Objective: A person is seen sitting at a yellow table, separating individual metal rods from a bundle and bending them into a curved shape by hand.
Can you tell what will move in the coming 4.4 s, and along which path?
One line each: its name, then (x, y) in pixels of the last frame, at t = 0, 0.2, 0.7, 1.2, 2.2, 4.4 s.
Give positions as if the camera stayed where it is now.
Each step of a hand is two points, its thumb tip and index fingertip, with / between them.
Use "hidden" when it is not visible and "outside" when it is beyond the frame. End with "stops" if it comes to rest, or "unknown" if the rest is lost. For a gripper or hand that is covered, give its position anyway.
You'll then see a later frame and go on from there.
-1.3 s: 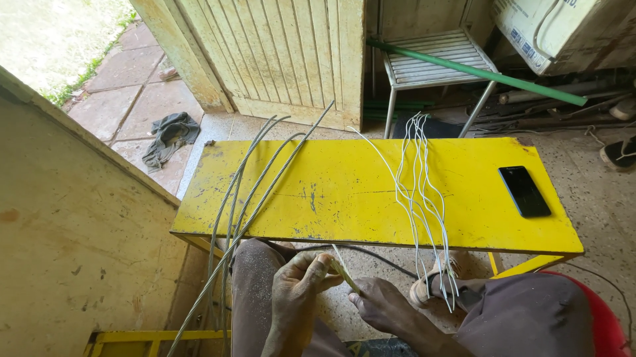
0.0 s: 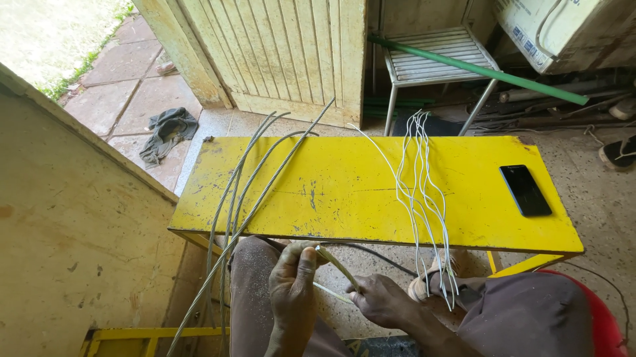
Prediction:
twisted metal wire bundle: (341, 269) (340, 271) (327, 286) (335, 271) (288, 249) (148, 312)
left hand: (310, 252)/(322, 252) (307, 253)/(319, 251) (306, 260)/(313, 263) (325, 249)/(317, 244) (188, 202)/(198, 201) (51, 190)/(64, 210)
right hand: (352, 297)/(350, 297) (351, 298)/(345, 300) (339, 310)/(337, 310) (362, 305)/(341, 289) (357, 295)/(362, 296) (422, 348)/(414, 346)

